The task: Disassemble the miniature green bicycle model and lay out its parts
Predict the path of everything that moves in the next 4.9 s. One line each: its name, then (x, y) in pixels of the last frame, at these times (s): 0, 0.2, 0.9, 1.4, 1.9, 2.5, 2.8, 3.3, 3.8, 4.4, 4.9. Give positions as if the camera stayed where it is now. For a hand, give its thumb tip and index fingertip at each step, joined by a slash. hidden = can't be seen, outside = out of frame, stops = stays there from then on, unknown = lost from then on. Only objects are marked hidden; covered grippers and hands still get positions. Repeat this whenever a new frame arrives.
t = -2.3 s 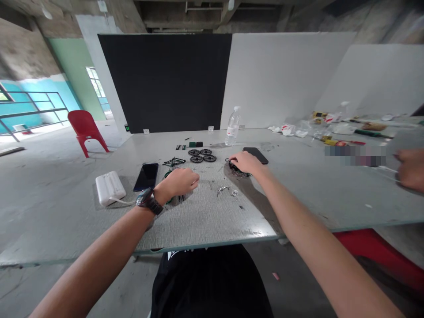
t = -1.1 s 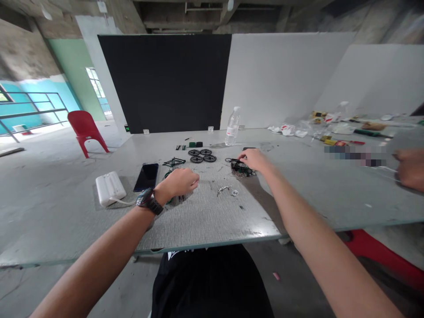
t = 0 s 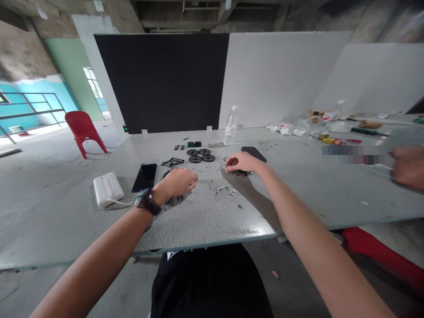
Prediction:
right hand: (227, 169)/(227, 167) (231, 170)/(230, 168) (245, 166)/(246, 166) (238, 170)/(238, 168) (246, 163)/(244, 163) (239, 160)/(235, 160) (237, 162)/(235, 162) (237, 160)/(232, 160) (233, 162)/(230, 162) (240, 172)/(235, 168) (239, 169)/(237, 166)

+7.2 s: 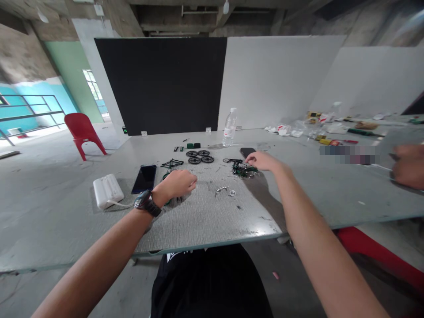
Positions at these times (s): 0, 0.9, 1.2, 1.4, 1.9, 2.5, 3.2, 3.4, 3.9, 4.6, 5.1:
tiny metal screw: hidden hidden hidden hidden (242, 166) (223, 159) (202, 168) (203, 168) (208, 166) stops
right hand: (249, 165)/(245, 165) (244, 164)/(242, 165) (243, 162)/(244, 165) (247, 163)/(246, 165) (243, 166)/(243, 168) (225, 160)/(222, 161) (203, 168)/(201, 169) (204, 168)/(202, 169) (209, 164)/(207, 166) stops

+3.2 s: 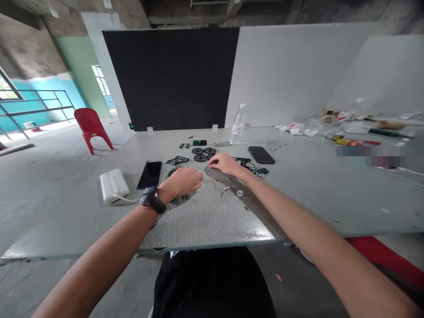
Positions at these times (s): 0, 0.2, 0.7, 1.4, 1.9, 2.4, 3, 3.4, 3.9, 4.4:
right hand: (209, 166)/(208, 168) (210, 166)/(208, 168) (215, 163)/(214, 164) (217, 164)/(215, 166) (218, 163)/(216, 164) (215, 165)/(213, 166) (216, 164)/(215, 165) (218, 162)/(217, 162) stops

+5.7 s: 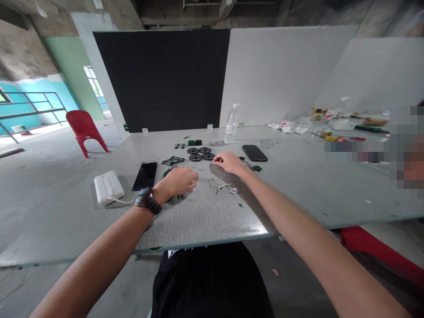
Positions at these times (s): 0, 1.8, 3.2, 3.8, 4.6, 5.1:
tiny metal screw: hidden hidden hidden (242, 164) (226, 163) (226, 164)
left hand: (194, 180)/(190, 185) (203, 194)/(203, 195) (198, 192)/(206, 187) (200, 190)/(205, 188) stops
right hand: (214, 163)/(213, 164) (250, 156)/(248, 159) (244, 161)/(243, 164) (243, 161)/(241, 165) (227, 162)/(227, 164) (228, 162)/(230, 166)

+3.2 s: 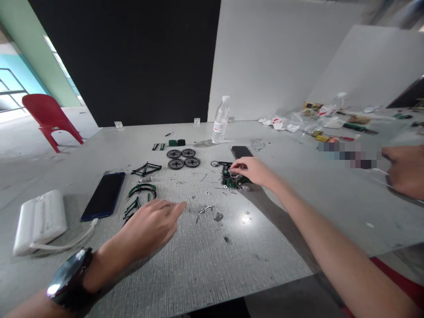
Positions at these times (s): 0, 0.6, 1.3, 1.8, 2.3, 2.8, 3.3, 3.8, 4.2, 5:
tiny metal screw: hidden (229, 173) (211, 170) (211, 170) (182, 176) (185, 175) hidden hidden hidden hidden
right hand: (232, 169)/(231, 171) (231, 171)/(229, 173) (212, 169)/(212, 171) (213, 169)/(216, 172) (183, 172)/(185, 175) (189, 173)/(183, 176) (205, 154)/(200, 155) (224, 167)/(226, 167) (232, 172)/(232, 172) (232, 169)/(233, 171)

